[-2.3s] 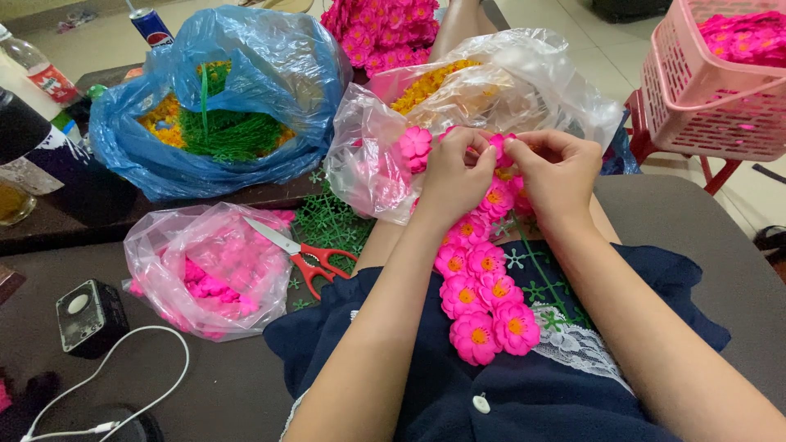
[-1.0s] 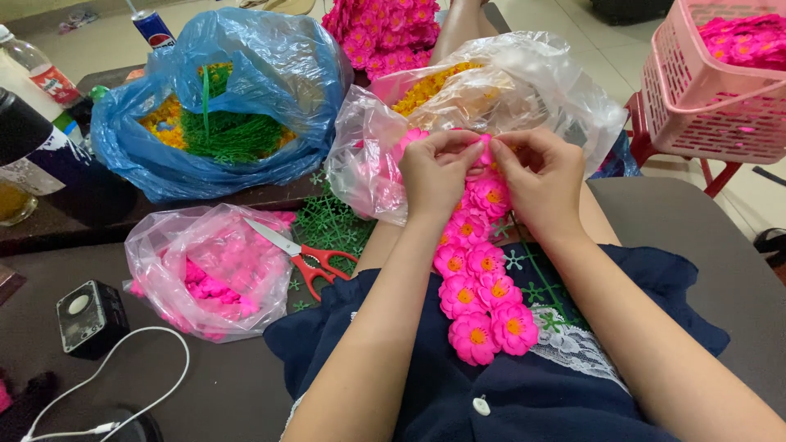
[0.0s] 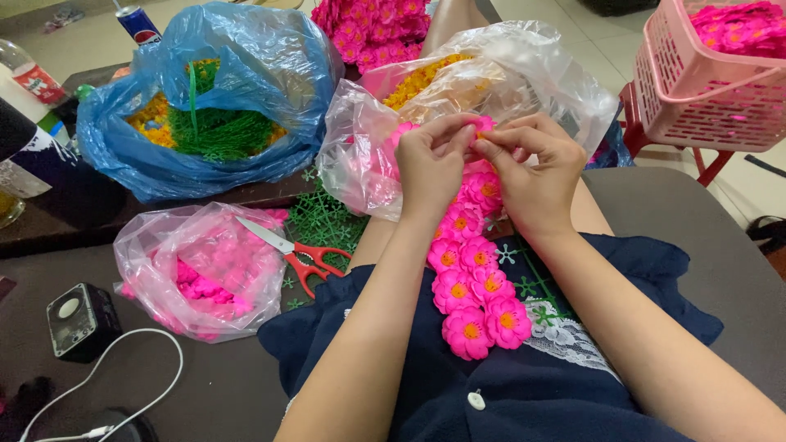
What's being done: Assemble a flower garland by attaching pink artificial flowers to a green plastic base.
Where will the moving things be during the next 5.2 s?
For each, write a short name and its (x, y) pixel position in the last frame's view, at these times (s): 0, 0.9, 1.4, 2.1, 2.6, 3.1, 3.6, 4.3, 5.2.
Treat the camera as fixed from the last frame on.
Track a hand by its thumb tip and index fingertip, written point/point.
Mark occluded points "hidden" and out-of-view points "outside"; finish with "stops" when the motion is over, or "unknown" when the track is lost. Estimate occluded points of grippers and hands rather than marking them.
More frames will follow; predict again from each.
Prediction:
pink flower with yellow center: (476, 133) (486, 139) (487, 136) (506, 127) (511, 121) (506, 118) (502, 123) (499, 119) (520, 123)
pink petal layer: hidden hidden hidden hidden (457, 94) (445, 131) (454, 128) (465, 140) (458, 135)
left hand: (469, 126)/(473, 113) (477, 136)/(490, 126) (460, 139)/(456, 102) (469, 171)/(476, 143) (463, 99)/(451, 104) (448, 139)/(440, 125) (449, 122)/(449, 106) (458, 123)/(465, 110) (456, 122)/(459, 119)
right hand: (470, 140)/(481, 129) (485, 137)/(497, 133) (479, 128)/(491, 116) (508, 121)/(514, 118) (517, 111)/(520, 109) (499, 114)/(512, 92) (495, 117)/(504, 104) (479, 131)/(503, 106) (497, 123)/(524, 111)

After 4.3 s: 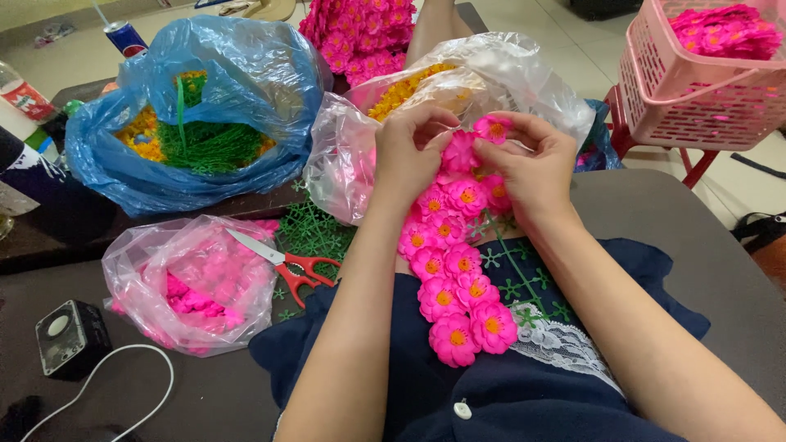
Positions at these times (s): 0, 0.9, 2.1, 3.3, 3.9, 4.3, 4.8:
pink flower with yellow center: (493, 129) (514, 132) (517, 130) (498, 132) (496, 131) (469, 138) (480, 132)
pink petal layer: (459, 150) (452, 145) hidden hidden (453, 128) (461, 124) hidden
left hand: (452, 134)/(459, 121) (450, 133)/(453, 130) (491, 164)/(485, 135) (469, 153)/(467, 150) (451, 127)/(449, 126) (460, 122)/(458, 116) (464, 129)/(472, 119)
right hand: (473, 141)/(497, 116) (491, 132)/(517, 120) (498, 127)/(523, 110) (478, 150)/(501, 111) (479, 127)/(497, 110) (461, 143)/(471, 123) (469, 136)/(483, 128)

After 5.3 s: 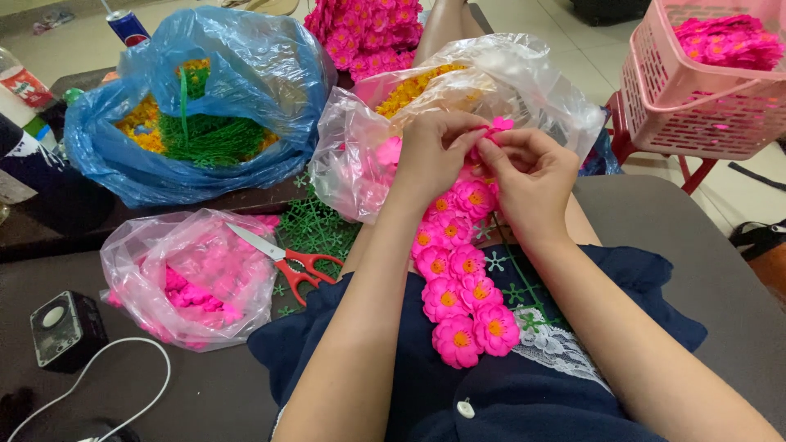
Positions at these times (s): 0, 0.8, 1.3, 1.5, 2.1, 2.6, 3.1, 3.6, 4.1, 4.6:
pink flower with yellow center: (489, 136) (486, 139) (487, 139) (486, 138) (489, 133) (489, 137) (491, 140) (513, 135) stops
left hand: (479, 128)/(491, 118) (475, 139)/(485, 126) (470, 136)/(478, 133) (474, 131)/(479, 131) (470, 140)/(477, 119) (473, 151)/(472, 121) (469, 149)/(468, 124) (408, 144)/(406, 133) (427, 160)/(425, 149) (424, 135)/(424, 131)
right hand: (482, 136)/(492, 132) (475, 143)/(494, 139) (479, 141)/(495, 140) (483, 144)/(496, 143) (479, 132)/(493, 113) (473, 131)/(476, 123) (479, 129)/(482, 118) (490, 125)/(503, 121) stops

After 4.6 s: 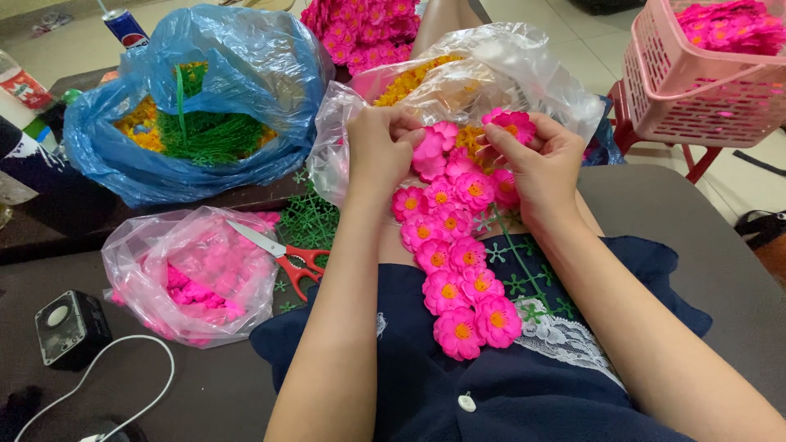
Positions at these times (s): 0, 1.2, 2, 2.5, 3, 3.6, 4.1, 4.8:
pink flower with yellow center: (512, 129) (503, 138) (516, 130) (468, 133) (468, 133) (468, 133) (476, 131) (490, 116)
pink petal layer: (426, 149) (465, 157) (452, 131) (448, 117) (461, 119) hidden hidden hidden
left hand: (423, 130)/(422, 125) (458, 159)/(458, 153) (483, 138)/(483, 129) (453, 118)/(443, 111) (461, 122)/(461, 113) (465, 128)/(467, 115) (470, 121)/(473, 113) (462, 96)/(480, 100)
right hand: (488, 123)/(502, 117) (471, 150)/(493, 130) (485, 121)/(498, 126) (458, 131)/(445, 122) (460, 141)/(474, 128) (459, 140)/(470, 132) (469, 131)/(483, 126) (480, 111)/(504, 94)

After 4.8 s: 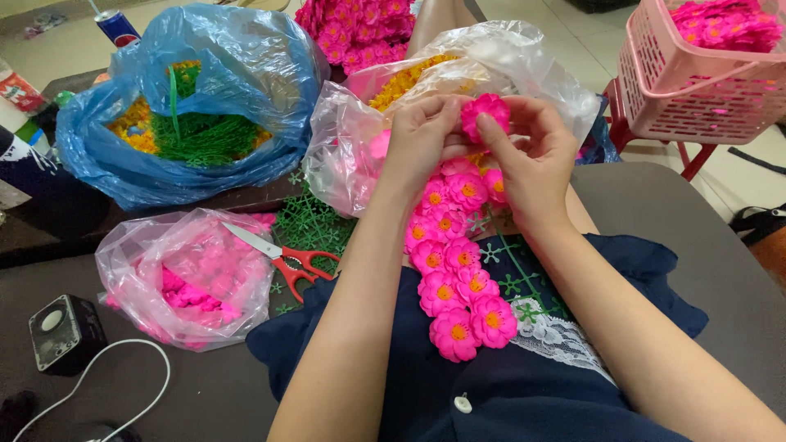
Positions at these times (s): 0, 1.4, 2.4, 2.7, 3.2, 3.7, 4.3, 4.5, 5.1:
pink flower garland on green plastic base: (464, 264) (459, 257) (464, 240) stops
pink flower with yellow center: (485, 118) (537, 111) (476, 138) (469, 148) stops
left hand: (457, 98)/(476, 102) (496, 197)/(489, 184) (460, 157)/(450, 151) (459, 160)/(453, 154) (454, 157)/(452, 149) (454, 156)/(458, 145) (456, 158)/(456, 154) stops
right hand: (475, 114)/(499, 97) (522, 97)/(542, 94) (472, 138)/(482, 126) (459, 151)/(473, 144) (465, 153)/(478, 143) (465, 154)/(477, 145) (473, 154)/(479, 147) (471, 154)/(477, 147) (466, 149)/(476, 146)

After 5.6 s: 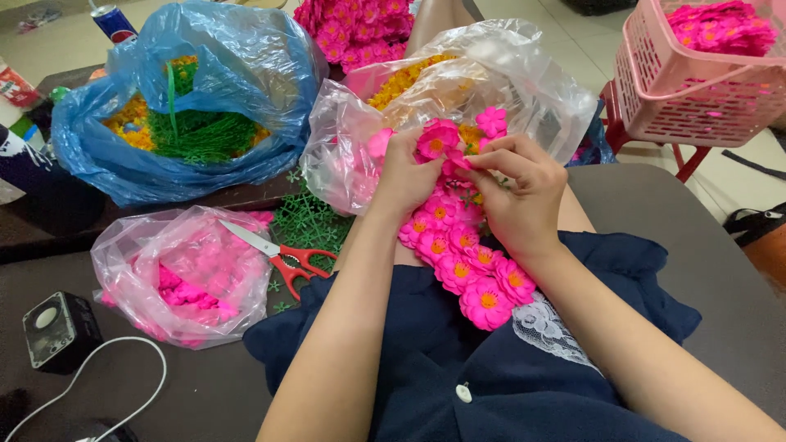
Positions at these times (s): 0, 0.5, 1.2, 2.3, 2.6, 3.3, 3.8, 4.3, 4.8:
pink flower with yellow center: (458, 166) (463, 156) (474, 159) (469, 163) (469, 166) (473, 163) (473, 164) (469, 163) (466, 163)
left hand: (460, 151)/(457, 143) (458, 152)/(459, 141) (461, 160)/(458, 158) (452, 170)/(461, 163) (447, 169)/(461, 162) (456, 161)/(459, 135) (456, 166)/(458, 150) (443, 168)/(455, 164) (446, 171)/(454, 165)
right hand: (459, 163)/(466, 160) (464, 158)/(475, 160) (471, 157)/(482, 157) (473, 165)/(481, 161) (471, 170)/(479, 163) (472, 163)/(483, 152) (472, 165)/(485, 157) (471, 161)/(481, 157) (470, 163)/(479, 156)

